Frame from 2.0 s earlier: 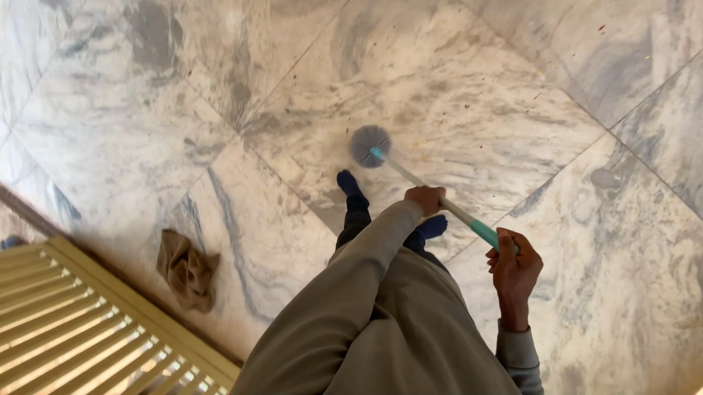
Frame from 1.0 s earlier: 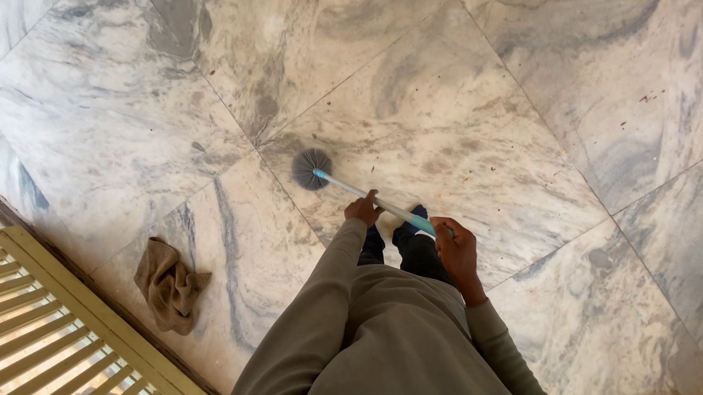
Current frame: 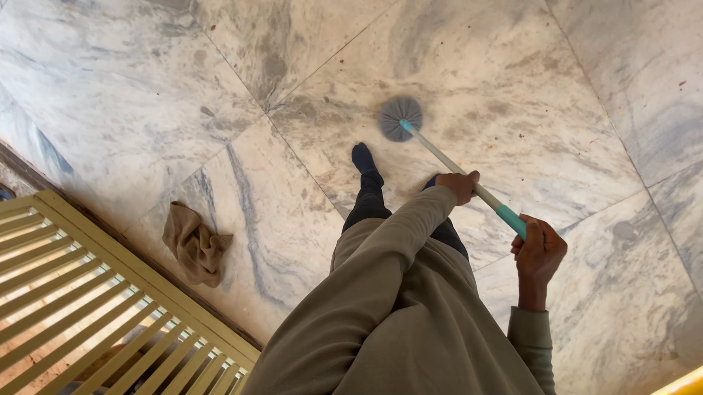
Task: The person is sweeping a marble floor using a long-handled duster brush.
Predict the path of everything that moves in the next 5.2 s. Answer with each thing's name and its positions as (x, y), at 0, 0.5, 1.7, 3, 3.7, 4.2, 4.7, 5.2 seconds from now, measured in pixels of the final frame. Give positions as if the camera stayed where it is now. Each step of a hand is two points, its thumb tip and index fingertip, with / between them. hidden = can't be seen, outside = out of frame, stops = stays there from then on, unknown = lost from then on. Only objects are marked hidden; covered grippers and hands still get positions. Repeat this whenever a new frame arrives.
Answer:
long-handled duster brush with grey bristles: (439, 155) (313, 114) (315, 79) (344, 11) (288, 4) (239, 12) (158, 56) (162, 113)
left hand: (476, 194)/(471, 185) (371, 153)/(362, 124) (385, 123)/(374, 99) (426, 30)/(411, 27) (357, 24)/(353, 23) (315, 3)/(312, 5) (224, 55)/(212, 53) (203, 92)/(207, 84)
right hand: (532, 222)/(518, 218) (397, 158)/(393, 154) (400, 110)/(397, 111) outside outside outside (175, 16)/(186, 17) (80, 22)/(86, 33)

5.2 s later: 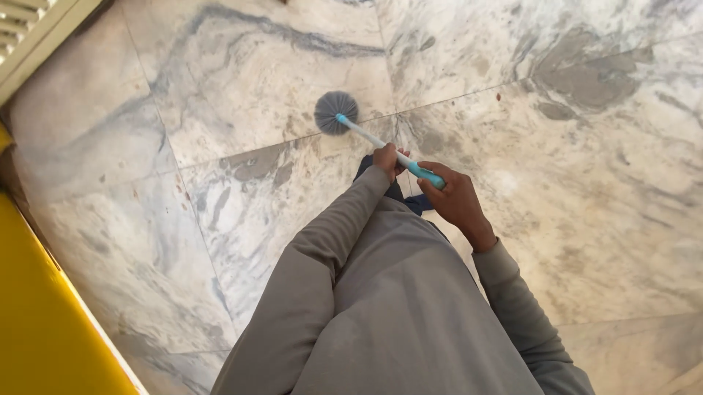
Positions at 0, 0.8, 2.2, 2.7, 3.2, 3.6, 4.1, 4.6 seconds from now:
long-handled duster brush with grey bristles: (367, 136) (460, 29) outside outside outside outside outside outside
left hand: (393, 146)/(400, 151) (513, 59)/(506, 67) outside outside outside outside outside outside
right hand: (421, 182)/(421, 168) (507, 60)/(516, 48) outside outside outside outside outside outside

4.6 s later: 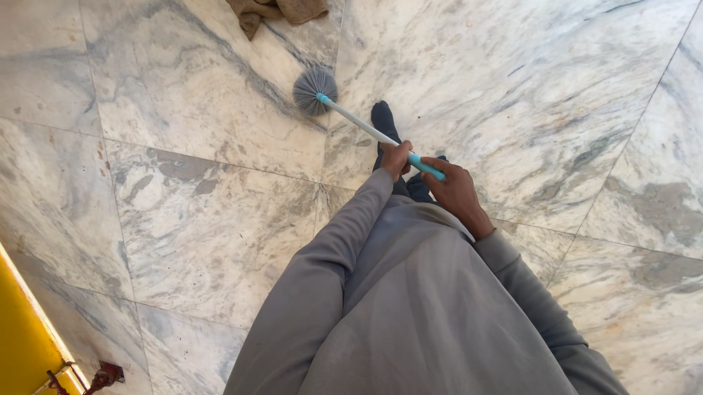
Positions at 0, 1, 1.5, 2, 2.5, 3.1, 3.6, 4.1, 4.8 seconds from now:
long-handled duster brush with grey bristles: (360, 123) (349, 41) outside outside outside outside outside outside outside
left hand: (413, 144)/(406, 150) (410, 63)/(390, 76) (496, 40)/(464, 54) (585, 11)/(568, 20) outside outside outside outside outside
right hand: (429, 178)/(429, 163) (405, 77)/(400, 71) (529, 31)/(517, 27) outside outside outside outside outside outside

